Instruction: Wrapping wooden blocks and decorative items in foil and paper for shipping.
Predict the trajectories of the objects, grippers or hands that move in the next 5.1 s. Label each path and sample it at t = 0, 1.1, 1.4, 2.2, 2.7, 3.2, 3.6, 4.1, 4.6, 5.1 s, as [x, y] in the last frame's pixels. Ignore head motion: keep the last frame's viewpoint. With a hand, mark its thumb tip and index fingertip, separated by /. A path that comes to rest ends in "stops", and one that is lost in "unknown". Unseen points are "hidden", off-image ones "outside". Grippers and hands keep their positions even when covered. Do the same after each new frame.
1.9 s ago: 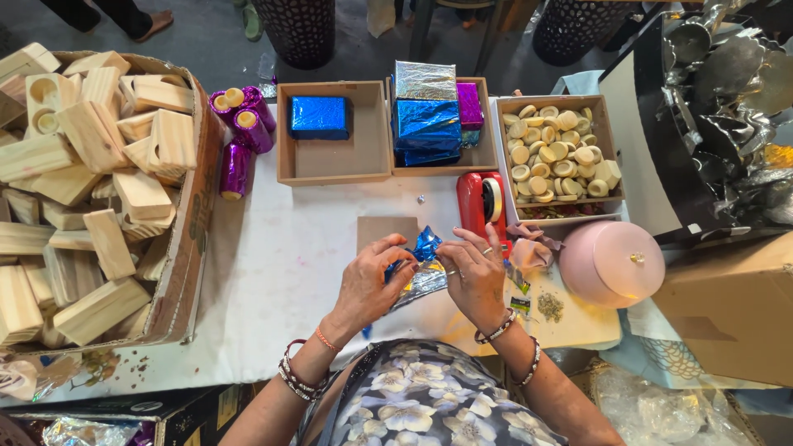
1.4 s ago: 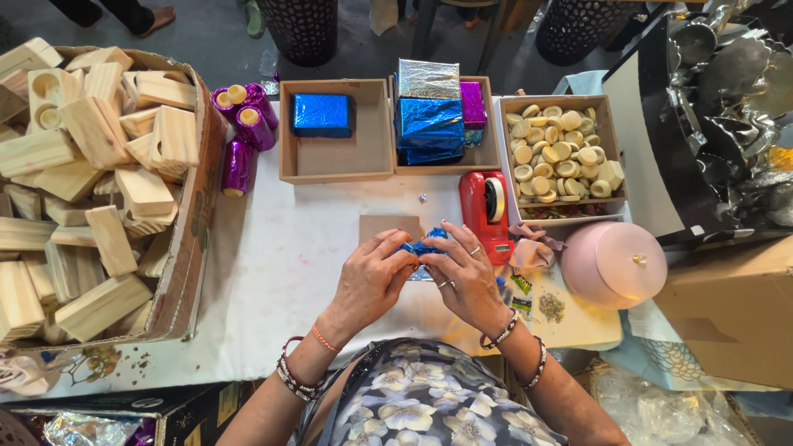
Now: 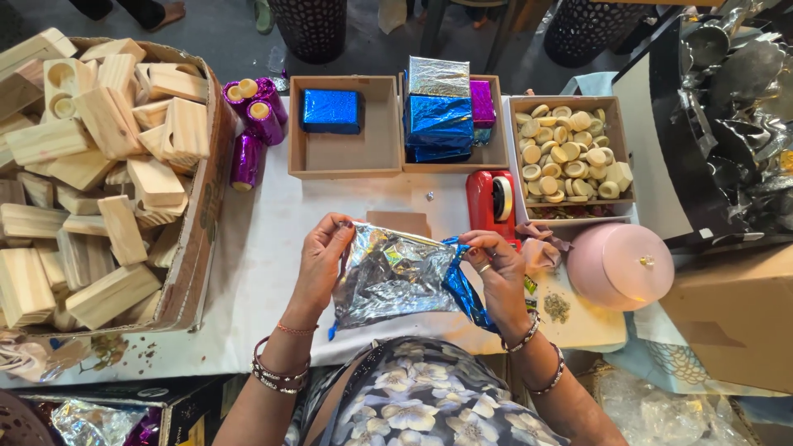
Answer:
blue and silver foil sheet: [399, 278] [420, 260] [419, 264] [425, 280] [429, 271] [421, 277] [423, 273] [404, 235] [410, 262] [396, 244]
left hand: [348, 225]/[358, 228] [414, 259]/[411, 251] [413, 270]/[404, 257] [386, 265]/[383, 259] [375, 245]/[367, 213] [420, 271]/[419, 262] [418, 273]/[416, 265] [363, 228]/[365, 231] [371, 258]/[372, 262] [350, 234]/[360, 235]
right hand: [468, 250]/[467, 247] [434, 265]/[449, 245] [448, 258]/[445, 250] [468, 248]/[468, 239] [467, 248]/[460, 245] [443, 268]/[443, 252] [467, 238]/[465, 236] [451, 266]/[452, 255] [493, 238]/[491, 231] [467, 259]/[472, 236]

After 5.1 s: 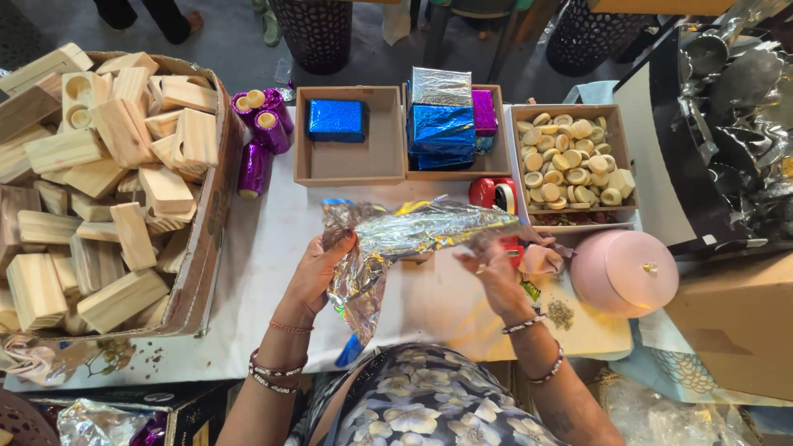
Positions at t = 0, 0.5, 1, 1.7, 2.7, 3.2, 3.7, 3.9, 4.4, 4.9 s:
blue and silver foil sheet: [399, 245] [401, 250] [389, 272] [368, 299] [357, 300] [358, 300] [357, 296] [366, 282] [362, 255] [357, 258]
brown rectangular block: [396, 231] [396, 231] [396, 231] [396, 231] [412, 223] [435, 224] stops
left hand: [353, 236]/[363, 237] [335, 244]/[332, 224] [326, 259]/[323, 244] [345, 310]/[342, 297] [368, 330]/[357, 307] [370, 331]/[358, 303] [369, 296]/[356, 275] [368, 271]/[362, 250] [370, 308]/[373, 276] [350, 306]/[350, 269]
right hand: [469, 260]/[474, 238] [450, 248]/[442, 247] [445, 252]/[440, 255] [415, 282]/[417, 276] [409, 253]/[415, 217] [418, 268]/[423, 266] [400, 315]/[395, 298] [391, 317]/[388, 295] [384, 308]/[384, 285] [374, 305]/[376, 279]

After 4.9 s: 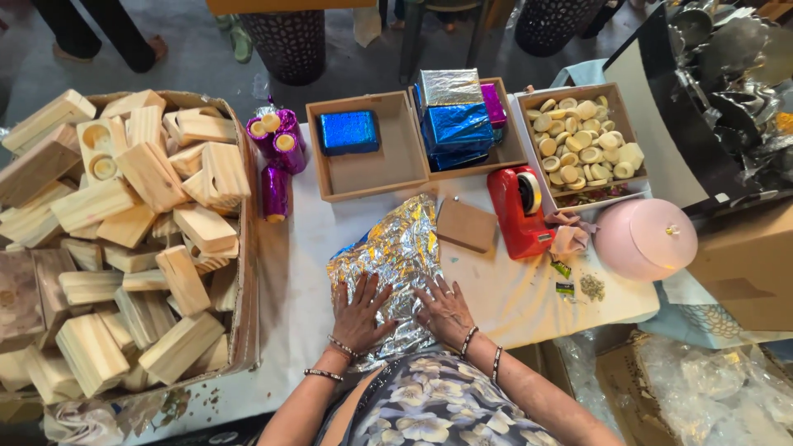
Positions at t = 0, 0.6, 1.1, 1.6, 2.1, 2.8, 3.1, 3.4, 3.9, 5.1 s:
blue and silver foil sheet: [394, 273] [386, 268] [384, 278] [384, 271] [386, 271] [387, 274] [387, 275] [385, 274] [387, 274] [370, 278]
brown rectangular block: [466, 225] [466, 225] [466, 225] [466, 225] [466, 225] [466, 225] [460, 224] [461, 231] [477, 253] [420, 263]
left hand: [396, 322]/[390, 285] [396, 322]/[389, 286] [356, 286]/[348, 258] [397, 327]/[393, 293] [396, 328]/[392, 293] [395, 328]/[391, 292] [395, 329]/[390, 293] [393, 328]/[389, 293] [394, 326]/[389, 291] [391, 348]/[385, 313]
right hand: [419, 317]/[416, 290] [405, 314]/[407, 285] [401, 325]/[405, 290] [404, 323]/[406, 291] [437, 323]/[442, 291] [457, 296]/[464, 275] [456, 251]/[467, 207] [458, 262]/[472, 220] [480, 259]/[487, 247] [434, 266]/[433, 266]

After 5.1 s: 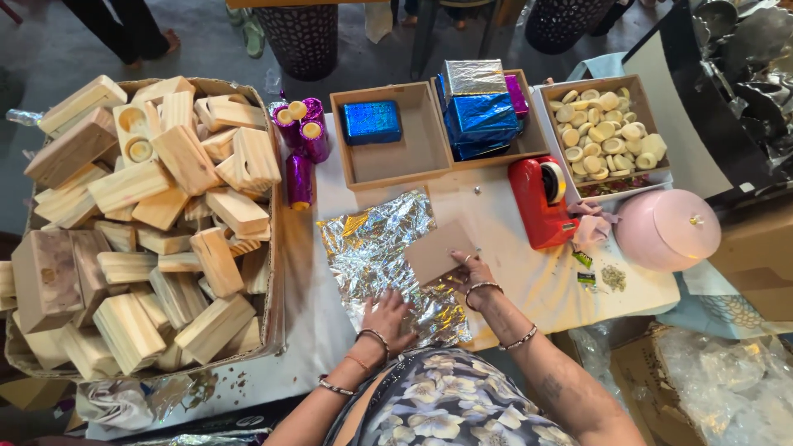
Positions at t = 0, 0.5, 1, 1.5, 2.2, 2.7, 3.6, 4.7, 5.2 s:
blue and silver foil sheet: [389, 268] [403, 274] [407, 275] [406, 277] [410, 279] [411, 279] [410, 282] stops
brown rectangular block: [440, 251] [407, 242] [406, 244] [402, 248] [405, 262] [402, 261] [413, 270] [420, 272] hidden
left hand: [413, 336]/[406, 301] [429, 331]/[429, 303] [417, 322]/[418, 314] [416, 335]/[421, 316] [400, 261]/[400, 256] [387, 226]/[379, 198] [410, 271]/[409, 255] [409, 268]/[409, 264] [412, 288]/[410, 281]
right hand: [454, 254]/[452, 255] [426, 243]/[419, 249] [419, 266]/[413, 233] [407, 273]/[393, 229] [429, 283]/[401, 241] [417, 279]/[401, 246] [424, 271]/[412, 239] [427, 285]/[424, 274] [421, 285]/[422, 272]

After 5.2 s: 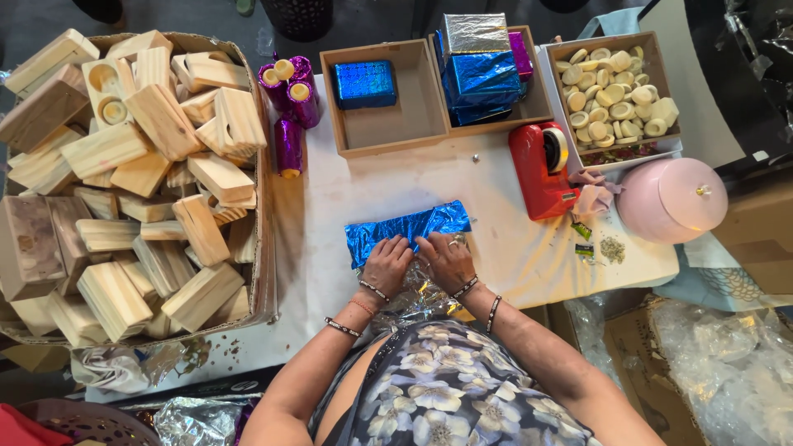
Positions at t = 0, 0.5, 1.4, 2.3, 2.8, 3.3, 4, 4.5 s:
left hand: [410, 260]/[408, 252] [400, 259]/[411, 234] [406, 283]/[412, 249] [400, 290]/[403, 259] [405, 259]/[409, 242] [405, 263]/[413, 243] [415, 267]/[415, 240] [409, 259]/[415, 245]
right hand: [419, 257]/[421, 243] [458, 239]/[450, 231] [458, 205]/[466, 196] [422, 264]/[418, 240] [429, 266]/[420, 243] [426, 269]/[423, 239] [425, 277]/[422, 241] [447, 278]/[450, 242]

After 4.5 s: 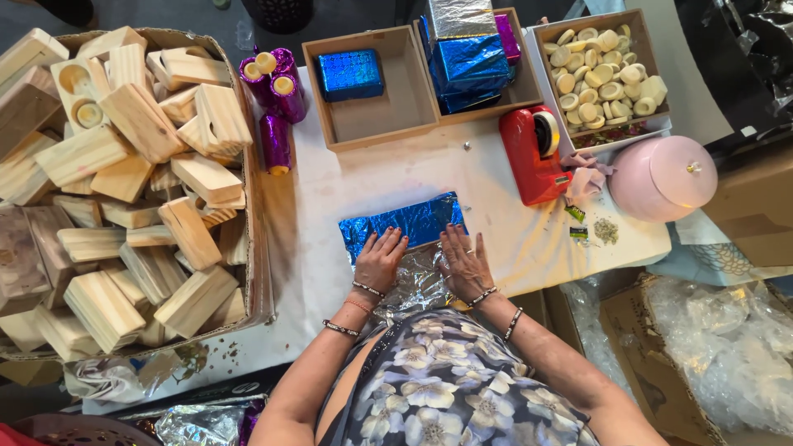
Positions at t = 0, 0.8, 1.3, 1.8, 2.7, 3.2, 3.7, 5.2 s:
left hand: [400, 252]/[405, 237] [400, 252]/[405, 240] [400, 254]/[409, 236] [405, 276]/[408, 243] [400, 259]/[408, 242] [414, 260]/[413, 246] [410, 262]/[411, 247] [394, 262]/[402, 247]
right hand: [439, 269]/[440, 233] [428, 264]/[421, 237] [435, 265]/[424, 240] [499, 228]/[502, 218] [577, 208]/[578, 208] [554, 173]/[556, 171] [542, 172]/[541, 172] [546, 194]/[557, 194]

